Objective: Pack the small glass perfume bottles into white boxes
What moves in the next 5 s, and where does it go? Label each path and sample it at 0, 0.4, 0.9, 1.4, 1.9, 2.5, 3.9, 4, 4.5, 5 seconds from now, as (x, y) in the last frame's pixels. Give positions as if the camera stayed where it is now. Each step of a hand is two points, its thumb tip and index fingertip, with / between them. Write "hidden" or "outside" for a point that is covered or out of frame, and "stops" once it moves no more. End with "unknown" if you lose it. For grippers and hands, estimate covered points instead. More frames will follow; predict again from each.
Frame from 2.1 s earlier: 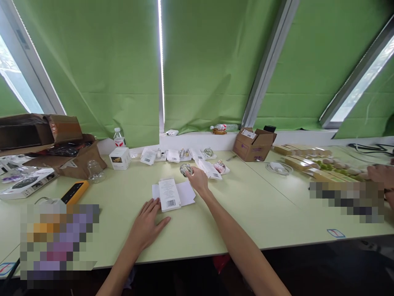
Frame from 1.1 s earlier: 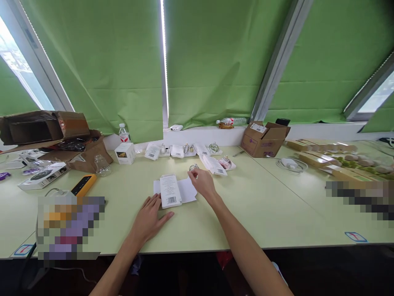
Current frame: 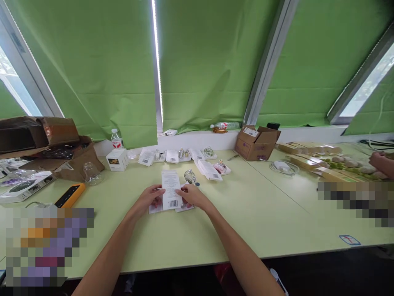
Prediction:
white perfume box with green flower picture: (171, 190) (171, 199) (172, 195) (169, 192) (169, 193) (168, 194) (158, 198) (155, 197) (155, 195) (164, 186)
left hand: (165, 190)/(166, 190) (165, 201)/(169, 197) (165, 196)/(168, 195) (164, 192)/(165, 193) (163, 192)/(166, 189) (163, 191)/(167, 191) (155, 184)/(164, 188) (150, 181)/(163, 186) (153, 183)/(159, 183) (156, 183)/(164, 184)
right hand: (175, 193)/(179, 199) (176, 200)/(175, 200) (174, 194)/(173, 194) (174, 190)/(171, 192) (173, 191)/(170, 192) (173, 190)/(170, 195) (167, 194)/(166, 199) (165, 197)/(164, 196) (160, 211)/(167, 183) (167, 192)/(162, 186)

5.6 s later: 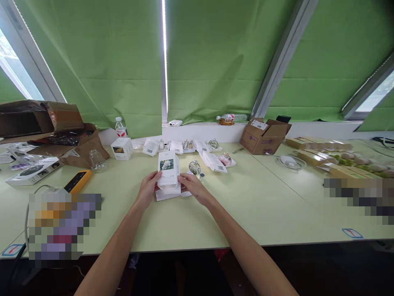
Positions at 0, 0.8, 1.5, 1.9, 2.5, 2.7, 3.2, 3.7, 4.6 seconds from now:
right hand: (177, 176)/(173, 179) (178, 175)/(176, 181) (177, 177)/(176, 180) (178, 176)/(178, 173) (179, 178)/(176, 169) (180, 179)/(177, 169) (178, 186)/(176, 170) (179, 186)/(177, 170) (180, 181)/(178, 169)

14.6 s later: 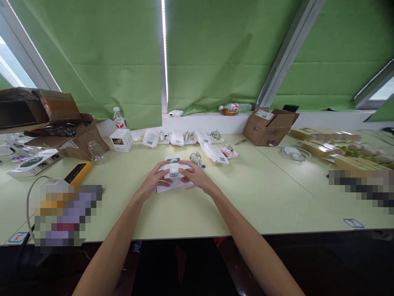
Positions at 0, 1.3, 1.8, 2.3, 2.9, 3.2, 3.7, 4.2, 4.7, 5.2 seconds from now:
right hand: (180, 169)/(179, 164) (180, 169)/(179, 164) (180, 169)/(179, 164) (179, 171)/(178, 164) (180, 175)/(178, 164) stops

